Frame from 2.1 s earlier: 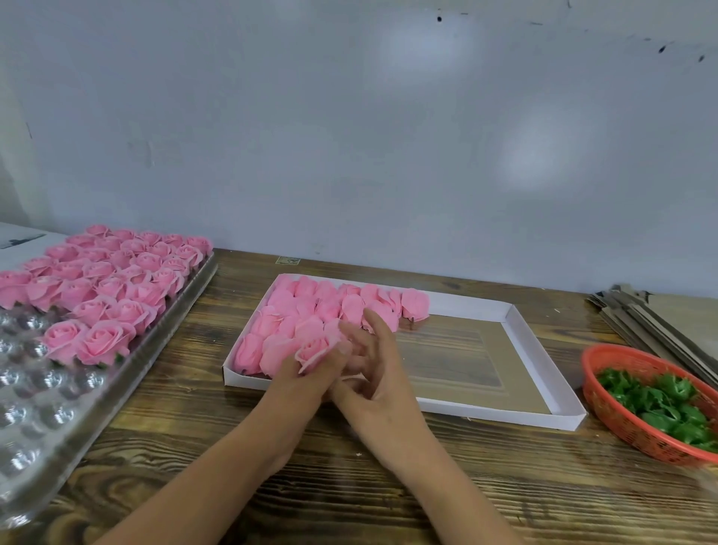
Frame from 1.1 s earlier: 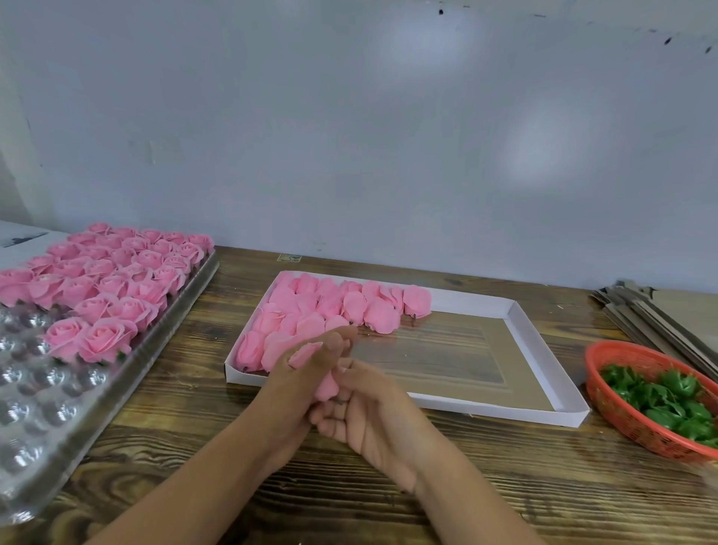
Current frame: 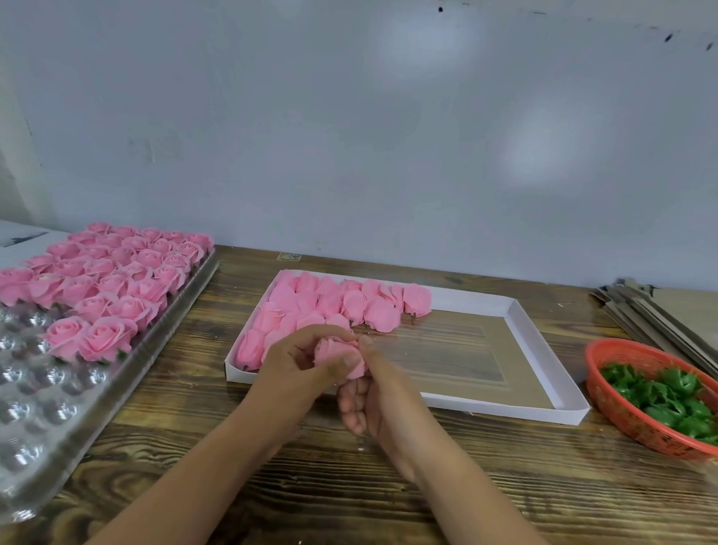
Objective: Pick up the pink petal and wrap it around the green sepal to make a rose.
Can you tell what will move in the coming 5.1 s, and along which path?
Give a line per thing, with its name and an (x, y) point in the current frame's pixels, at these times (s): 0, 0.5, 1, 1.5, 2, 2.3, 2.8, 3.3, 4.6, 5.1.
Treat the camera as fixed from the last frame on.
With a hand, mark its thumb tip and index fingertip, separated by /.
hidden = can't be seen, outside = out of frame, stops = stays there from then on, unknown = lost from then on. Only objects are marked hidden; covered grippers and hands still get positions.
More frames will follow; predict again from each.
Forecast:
pink foam rose: (339, 356) (337, 362) (348, 363) (351, 361) (354, 362) (358, 365) (361, 363) stops
green plastic sepal: hidden hidden hidden hidden hidden hidden hidden hidden (461, 324) (440, 364)
left hand: (364, 356)/(359, 341) (350, 359)/(348, 340) (351, 362)/(349, 339) (354, 365)/(351, 341) stops
right hand: (358, 334)/(322, 374) (350, 346)/(341, 339) (360, 340)/(344, 336) (358, 338)/(343, 343) (361, 341)/(344, 341) (365, 338)/(345, 353) (440, 315)/(428, 331) (608, 392)/(601, 389) (438, 320)/(429, 331) (437, 347)/(438, 360)

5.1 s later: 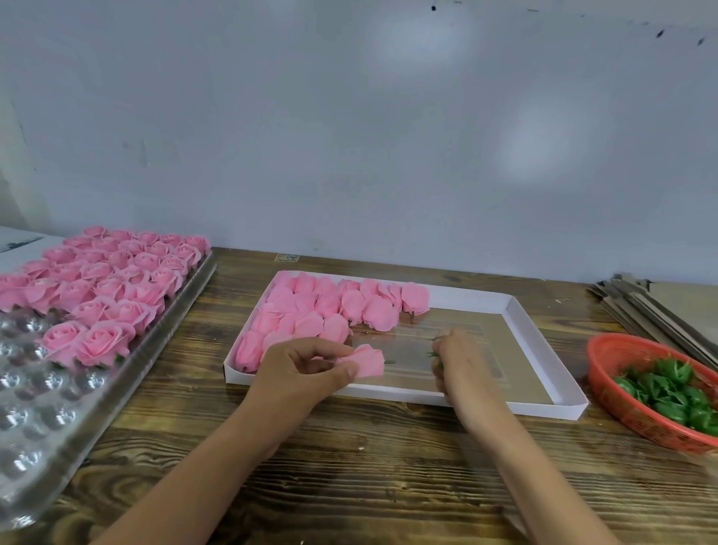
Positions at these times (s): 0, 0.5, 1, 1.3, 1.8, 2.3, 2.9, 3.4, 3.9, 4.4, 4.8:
pink foam rose: (362, 362) (361, 358) (361, 360) (355, 360) (354, 370) (352, 349) (370, 379) (365, 391) (359, 401) (362, 385) (358, 404)
green plastic sepal: (439, 362) (397, 357) (384, 350) (377, 356) (372, 367) (374, 365) (362, 409) (357, 423) (355, 425) stops
left hand: (354, 366)/(355, 348) (352, 364)/(352, 345) (354, 366)/(354, 345) (352, 363)/(352, 344) (356, 373)/(356, 357) (371, 379)/(357, 324) (365, 398)/(373, 330) (358, 416)/(388, 343) (369, 372)/(376, 375) (390, 415)/(398, 365) (372, 382)/(381, 382)
right hand: (436, 345)/(436, 358) (400, 345)/(386, 370) (382, 350)/(366, 333) (382, 361)/(367, 339) (377, 374)/(368, 355) (357, 376)/(365, 351) (358, 408)/(342, 394) (362, 415)/(336, 395) (346, 415)/(336, 388) (353, 406)/(341, 367) (353, 413)/(336, 405)

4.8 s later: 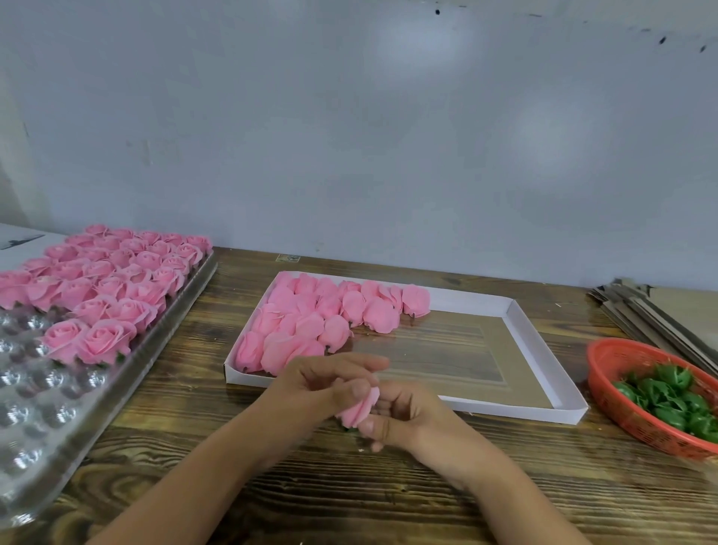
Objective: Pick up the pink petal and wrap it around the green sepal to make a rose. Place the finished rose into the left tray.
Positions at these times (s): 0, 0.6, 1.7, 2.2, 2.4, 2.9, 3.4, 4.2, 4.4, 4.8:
pink foam rose: (359, 406) (357, 403) (366, 389) (282, 334) (159, 339) (72, 360) (66, 358) (82, 374) (84, 375) (82, 369)
green plastic sepal: (351, 429) (356, 433) hidden (305, 354) (188, 352) (91, 381) (82, 383) hidden hidden hidden
left hand: (373, 384)/(382, 384) (374, 382)/(388, 379) (380, 414)/(387, 371) (311, 359)/(303, 321) (193, 353)/(178, 319) (75, 391)/(73, 368) (71, 385)/(70, 356) (68, 408)/(82, 383) (68, 405)/(82, 383) (68, 412)/(84, 361)
right hand: (353, 415)/(336, 407) (356, 413)/(332, 397) (367, 409)/(338, 391) (379, 386)/(345, 373) (375, 391)/(343, 373) (370, 395)/(342, 375) (373, 396)/(345, 375) (363, 405)/(340, 382) stops

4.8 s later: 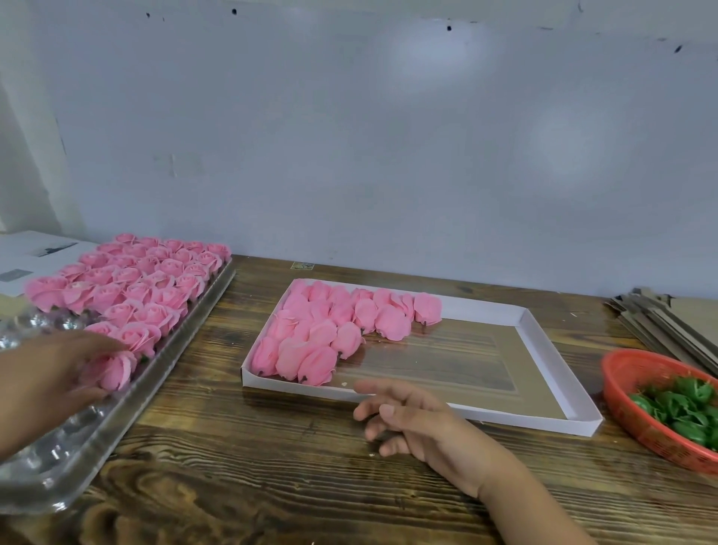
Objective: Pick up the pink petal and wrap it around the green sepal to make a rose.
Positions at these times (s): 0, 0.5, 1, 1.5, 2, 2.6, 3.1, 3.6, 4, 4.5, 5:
pink foam rose: (317, 365) (317, 365) (317, 365) (322, 368) (381, 345) (388, 350) (364, 362) (357, 374) (354, 371) (351, 373) (379, 370)
left hand: (97, 410)/(112, 362) (304, 392)/(313, 379) (291, 411)/(288, 408) (294, 407)/(290, 408) (355, 358)/(354, 361) (385, 377)/(378, 366) (400, 380)/(401, 367) (384, 355)/(386, 370) (377, 346)/(376, 364) (373, 336)/(370, 363) (387, 389)/(380, 352)
right hand: (373, 408)/(351, 387) (378, 405)/(369, 411) (309, 340)/(330, 363) (320, 362)/(328, 366) (373, 355)/(402, 353) (393, 360)/(376, 343) (365, 378)/(333, 368) (357, 377)/(336, 401) (356, 370)/(343, 398) (351, 381)/(338, 391) (383, 352)/(359, 396)

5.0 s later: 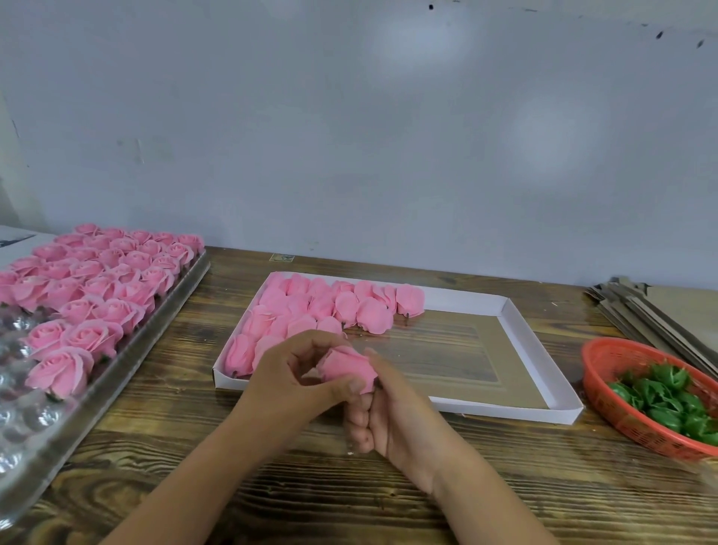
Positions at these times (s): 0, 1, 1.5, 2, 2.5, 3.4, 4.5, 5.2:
pink foam rose: (348, 370) (347, 373) (351, 374) (359, 384) (357, 381) (356, 378) stops
left hand: (363, 386)/(356, 347) (352, 380)/(351, 350) (350, 376)/(346, 354) (357, 387)/(357, 363) (355, 384)/(354, 360) (352, 379)/(352, 359) stops
right hand: (360, 346)/(336, 393) (358, 358)/(347, 349) (435, 319)/(424, 315) (589, 369)/(595, 382) (612, 373)/(609, 388) (641, 377)/(647, 386) (664, 392)/(668, 399) (649, 331)/(695, 401)

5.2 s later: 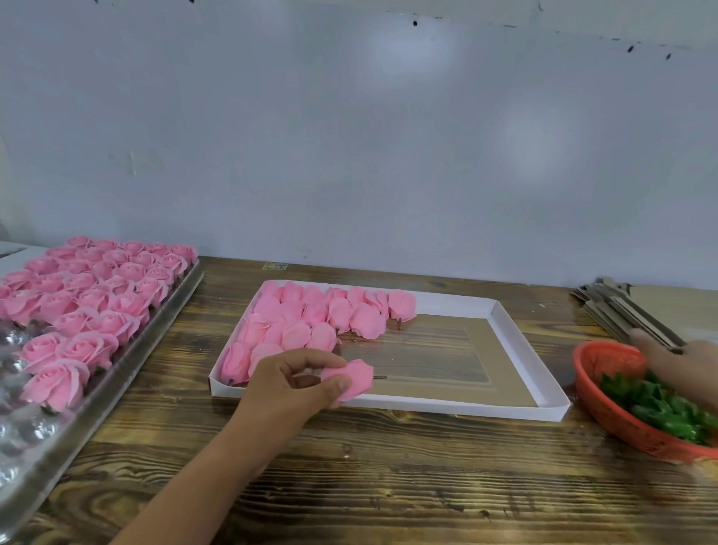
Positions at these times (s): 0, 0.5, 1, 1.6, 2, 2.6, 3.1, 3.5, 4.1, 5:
pink foam rose: (350, 379) (348, 379) (348, 377) (344, 377) (341, 374) (343, 389) (341, 396) (351, 388) (367, 380) (356, 412)
green plastic sepal: hidden (439, 359) (382, 376) (374, 373) (373, 371) (366, 380) (363, 393) (358, 415) (364, 412) hidden
left hand: (346, 380)/(348, 360) (345, 378)/(346, 357) (346, 380)/(346, 358) (344, 376)/(342, 354) (339, 376)/(342, 357) (355, 385)/(350, 369) (349, 398)/(348, 374) (362, 401)/(355, 341) (364, 397)/(355, 341) (363, 389)/(365, 387)
right hand: (629, 329)/(675, 395) (437, 342)/(432, 357) (386, 355)/(363, 366) (378, 390)/(372, 357) (376, 390)/(372, 358) (367, 402)/(363, 369) (357, 411)/(356, 383) (355, 417)/(350, 379) (363, 410)/(357, 367) (348, 433)/(338, 396)

